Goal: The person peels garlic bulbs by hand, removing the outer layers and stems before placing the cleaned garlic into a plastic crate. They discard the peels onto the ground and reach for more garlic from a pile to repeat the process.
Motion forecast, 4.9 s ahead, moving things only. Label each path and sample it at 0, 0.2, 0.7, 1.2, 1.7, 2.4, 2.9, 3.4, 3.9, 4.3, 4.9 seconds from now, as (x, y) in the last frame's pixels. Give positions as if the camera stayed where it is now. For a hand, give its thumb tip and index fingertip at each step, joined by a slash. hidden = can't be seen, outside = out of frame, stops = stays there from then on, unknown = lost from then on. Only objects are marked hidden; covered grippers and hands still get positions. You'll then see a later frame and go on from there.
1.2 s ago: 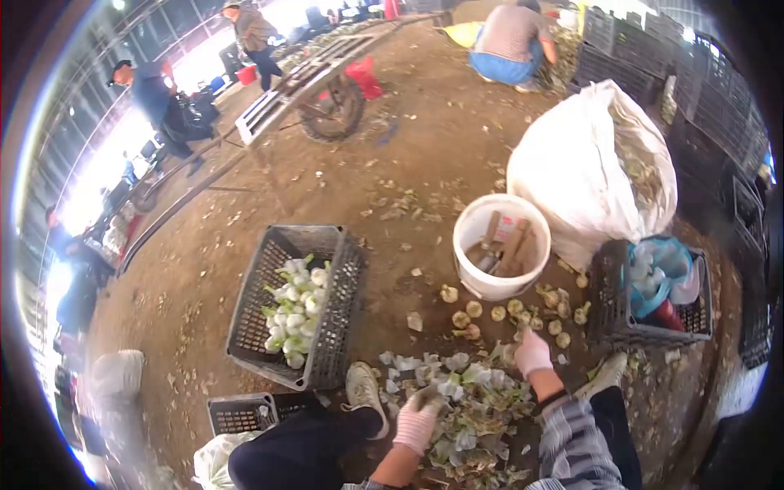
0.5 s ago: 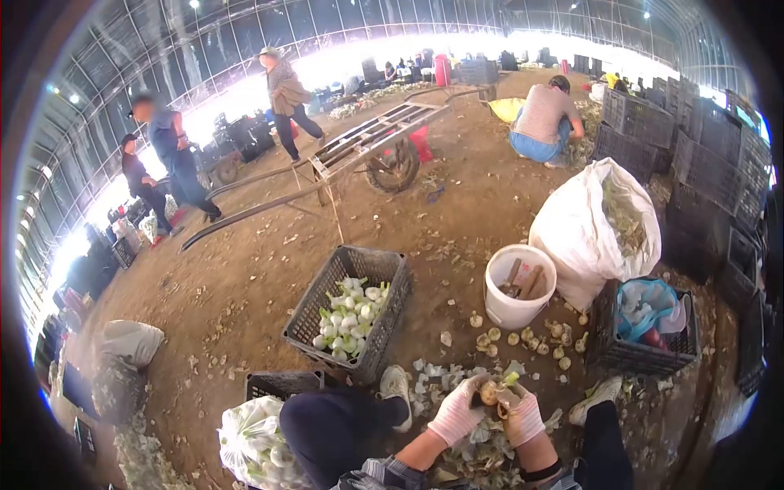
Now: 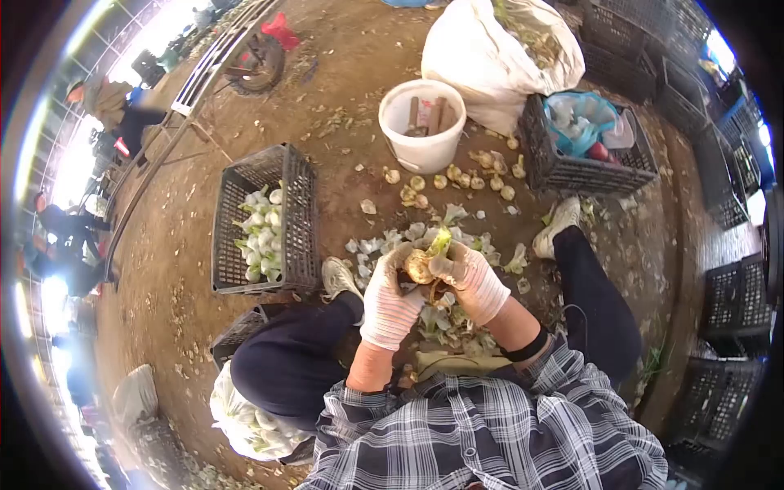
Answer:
garlic bulb with green stem: (420, 265) (424, 268) (424, 266) (423, 259) (418, 260) (433, 274) (416, 265) (425, 270) (426, 275) (438, 269) (441, 270)
strip of pale green garlic peel: hidden hidden hidden hidden hidden hidden (433, 226) (420, 217) hidden hidden hidden
left hand: (430, 283)/(410, 247) (437, 283)/(411, 246) (441, 290)/(417, 248) (424, 283)/(402, 240) (431, 273)/(413, 243) (434, 303)/(424, 257) (427, 280)/(414, 250) (437, 287)/(412, 241) (441, 291)/(422, 247) (448, 287)/(430, 240) (427, 276)/(425, 271)
right hand: (433, 263)/(422, 253) (439, 263)/(424, 258) (436, 281)/(425, 264) (433, 270)/(421, 254) (429, 265)/(418, 254) (436, 265)/(432, 250) (439, 270)/(433, 237) (443, 267)/(432, 219) (484, 254)/(488, 251) (451, 272)/(441, 252) (456, 278)/(443, 247)

